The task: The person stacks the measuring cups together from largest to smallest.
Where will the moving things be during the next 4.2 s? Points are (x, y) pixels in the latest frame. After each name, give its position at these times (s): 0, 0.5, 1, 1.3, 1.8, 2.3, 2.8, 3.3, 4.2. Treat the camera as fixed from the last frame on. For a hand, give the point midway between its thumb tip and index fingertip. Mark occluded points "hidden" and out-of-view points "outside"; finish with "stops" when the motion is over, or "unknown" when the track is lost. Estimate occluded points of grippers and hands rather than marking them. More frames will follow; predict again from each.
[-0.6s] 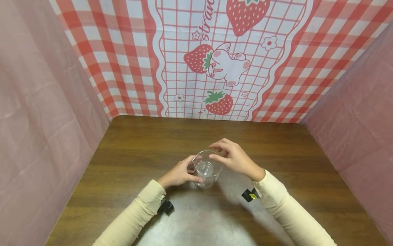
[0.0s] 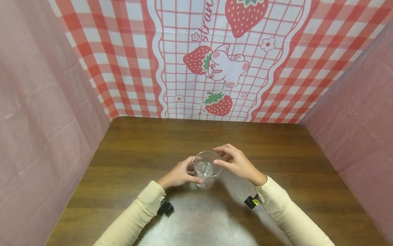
stack of clear measuring cups: (207, 169) (207, 169) (206, 169) (207, 170) (206, 170) (206, 167) (204, 160) stops
left hand: (206, 169) (205, 168) (206, 169) (206, 169) (205, 169) (205, 166) (204, 160) stops
right hand: (217, 156) (218, 162) (215, 169) (213, 169) (214, 169) (214, 165) (212, 158) stops

